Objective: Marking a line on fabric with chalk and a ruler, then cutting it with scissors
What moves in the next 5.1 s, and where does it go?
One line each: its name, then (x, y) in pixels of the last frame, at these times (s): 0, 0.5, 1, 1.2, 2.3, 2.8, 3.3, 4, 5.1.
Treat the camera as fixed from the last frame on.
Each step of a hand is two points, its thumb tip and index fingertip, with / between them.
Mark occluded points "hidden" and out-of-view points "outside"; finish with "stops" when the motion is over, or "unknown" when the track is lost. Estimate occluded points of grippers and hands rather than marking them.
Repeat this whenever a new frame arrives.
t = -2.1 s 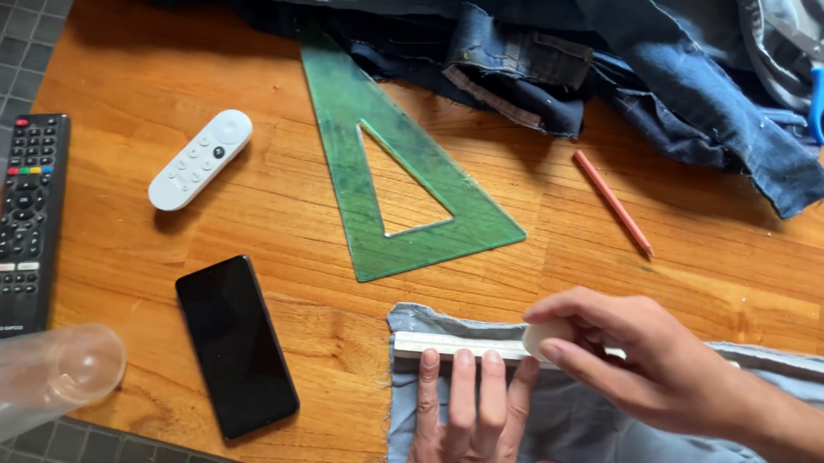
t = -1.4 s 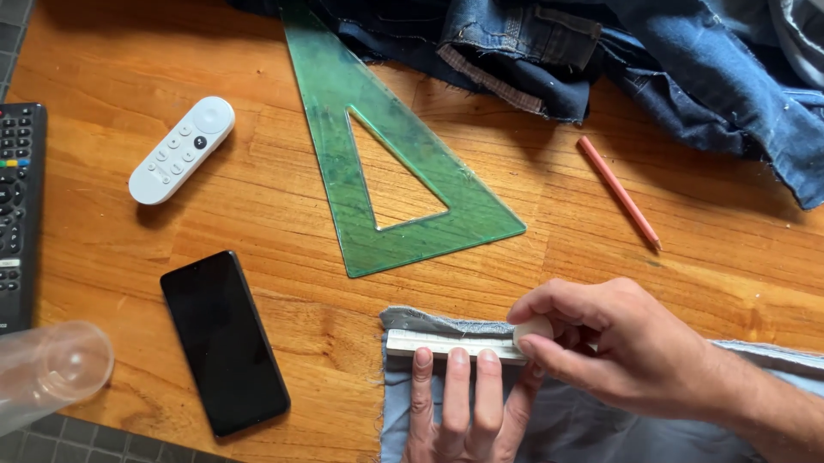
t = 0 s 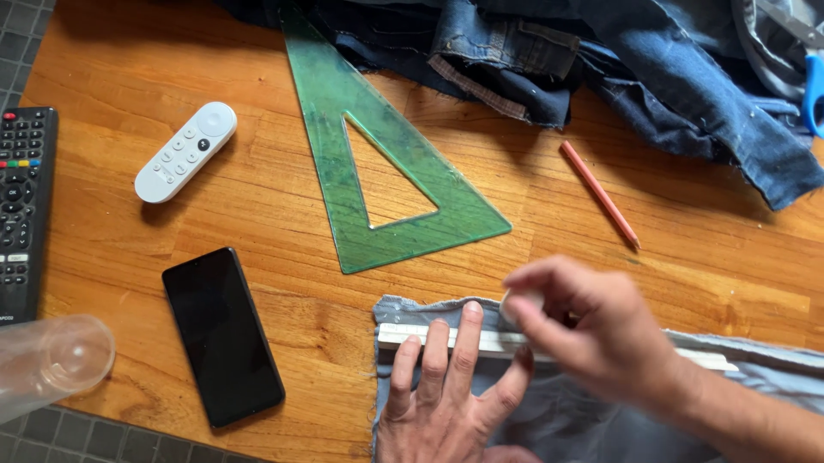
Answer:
white triangular scale ruler: (518, 345) (571, 351) (597, 360) (598, 357) (599, 354) (580, 354) (594, 361) (556, 350) (618, 356)
white tailor's chalk: (520, 306) (587, 321) (596, 325) (619, 336) (624, 325) (697, 336) (761, 358) (743, 353) (728, 355)
left hand: (555, 461)/(528, 342) (576, 438)/(530, 329) (588, 364)/(565, 358) (577, 360)/(571, 359) (556, 362)/(594, 334) (566, 361)/(599, 339) (681, 370)/(673, 366) (628, 372)/(689, 353) (605, 361)/(592, 355)
right hand: (511, 312)/(505, 290) (585, 329)/(576, 309) (589, 328)/(582, 313) (615, 336)/(607, 331) (617, 321)/(612, 314) (696, 332)/(691, 323) (759, 360)/(748, 327) (752, 355)/(742, 342) (742, 355)/(723, 342)

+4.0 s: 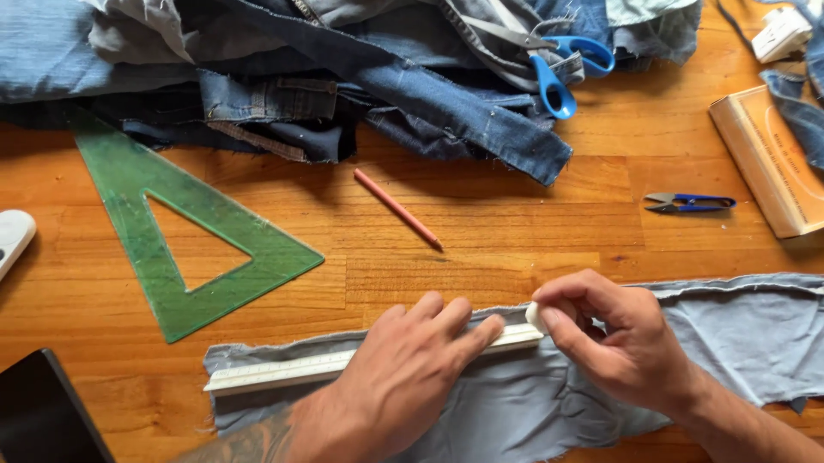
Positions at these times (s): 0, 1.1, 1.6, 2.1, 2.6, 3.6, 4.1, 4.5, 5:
white triangular scale ruler: (373, 359) (410, 351) (414, 350) (415, 351) (417, 350) (413, 358) (422, 364) (284, 277) (292, 269)
white tailor's chalk: (542, 315) (553, 319) (552, 325) (542, 320) (545, 318) (635, 204) stops
left hand: (455, 360)/(500, 327) (410, 357)/(399, 354) (411, 356)/(402, 351) (414, 359)/(406, 352) (415, 360)/(407, 350) (415, 363)/(408, 359) (424, 365)/(412, 362) (314, 267)/(311, 265) (321, 340)/(299, 317)
right hand: (546, 316)/(539, 306) (556, 316)/(542, 308) (541, 318)/(539, 314) (528, 320)/(529, 316) (532, 315)/(534, 313) (652, 254)/(671, 244) unknown

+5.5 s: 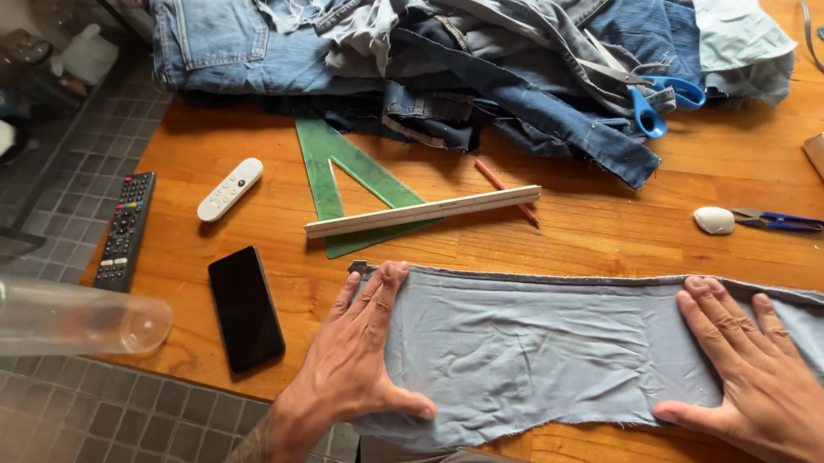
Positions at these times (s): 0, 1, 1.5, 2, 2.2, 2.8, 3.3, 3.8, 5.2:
light blue-grey fabric strip: (605, 350) (615, 358) (604, 357) (606, 358) (606, 356) (608, 355) (618, 359) (630, 362) (624, 360)
left hand: (432, 420)/(396, 269) (383, 428)/(409, 264) (382, 433)/(373, 266) (442, 401)/(417, 258) (440, 416)/(416, 259) (429, 427)/(416, 263) (432, 428)/(418, 263) (415, 429)/(417, 257) (419, 283)/(412, 233)
right hand: (660, 415)/(684, 291) (674, 444)/(701, 315) (698, 445)/(726, 316) (674, 405)/(688, 311) (664, 418)/(687, 306) (659, 429)/(687, 304) (658, 429)/(687, 308) (657, 449)/(695, 313) (680, 342)/(700, 276)

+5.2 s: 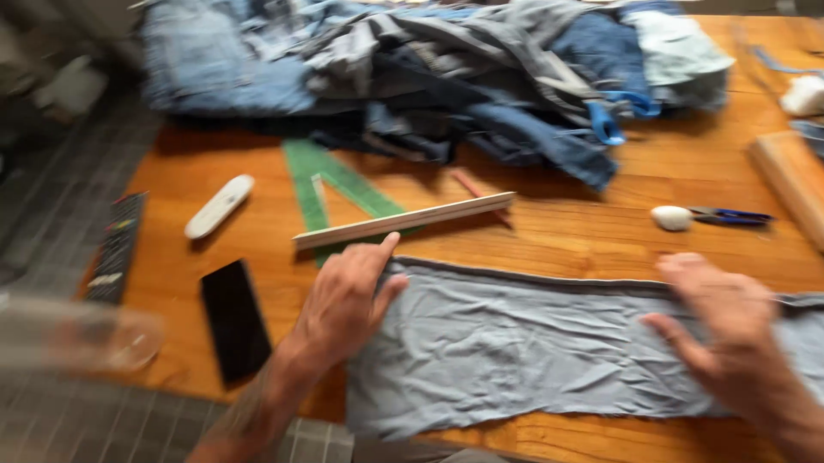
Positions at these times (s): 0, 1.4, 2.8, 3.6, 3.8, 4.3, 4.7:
light blue-grey fabric strip: (599, 350) (548, 314) (494, 289) stops
green set square: (337, 203) (337, 203) (468, 218) (531, 356) (563, 346) (488, 361) (424, 373)
left hand: (404, 285)/(395, 237) (411, 362)/(371, 226) (412, 185)/(426, 187) (489, 344)/(506, 289) (460, 331)/(429, 266) (409, 333)/(388, 273) (415, 350)/(383, 284)
right hand: (648, 329)/(661, 266) (587, 375)/(578, 273) (582, 334)/(607, 246) (602, 316)/(592, 312) (652, 307)/(641, 304) unknown

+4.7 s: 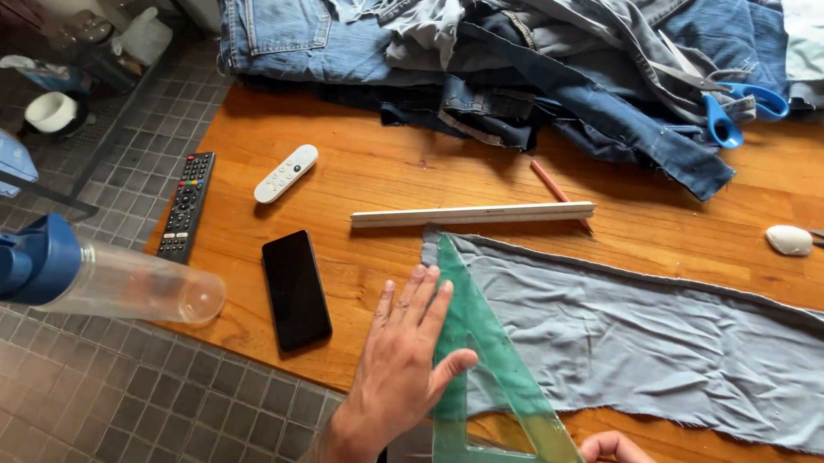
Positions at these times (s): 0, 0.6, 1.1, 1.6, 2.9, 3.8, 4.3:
light blue-grey fabric strip: (637, 345) (637, 345) (637, 345) (637, 345) (701, 357) (719, 320) (725, 297)
green set square: (489, 386) (475, 354) (558, 398) (538, 323) (603, 216) stops
left hand: (481, 360)/(451, 284) (518, 440)/(535, 404) outside (455, 355)/(444, 291) (488, 260)/(485, 259) (481, 269)/(480, 258) (478, 256)/(468, 268)

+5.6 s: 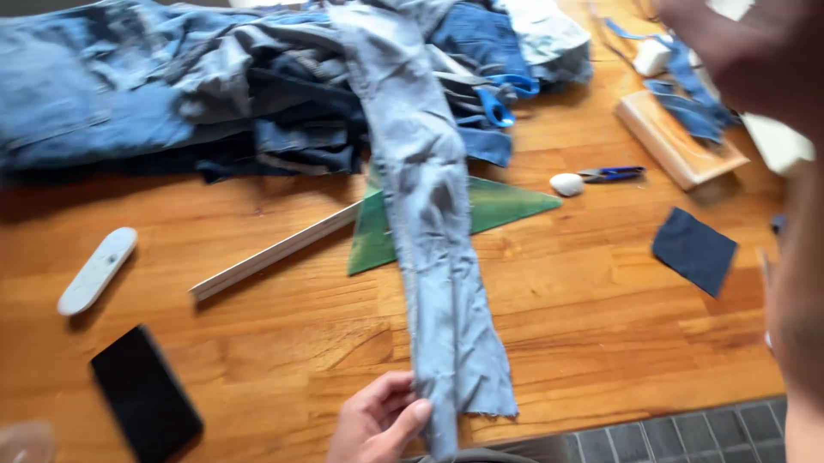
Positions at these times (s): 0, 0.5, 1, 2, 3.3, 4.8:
light blue-grey fabric strip: (427, 193) (426, 203) (407, 198) (365, 221) (425, 230) (425, 233)
blue-handled scissors: (492, 93) (492, 93) (492, 93) (492, 93) (603, 144) (552, 278)
left hand: (427, 407)/(429, 384) (433, 403)/(433, 379) (485, 430)/(476, 387) (243, 360)/(246, 312) (415, 438)/(420, 428) (425, 390)/(387, 383)

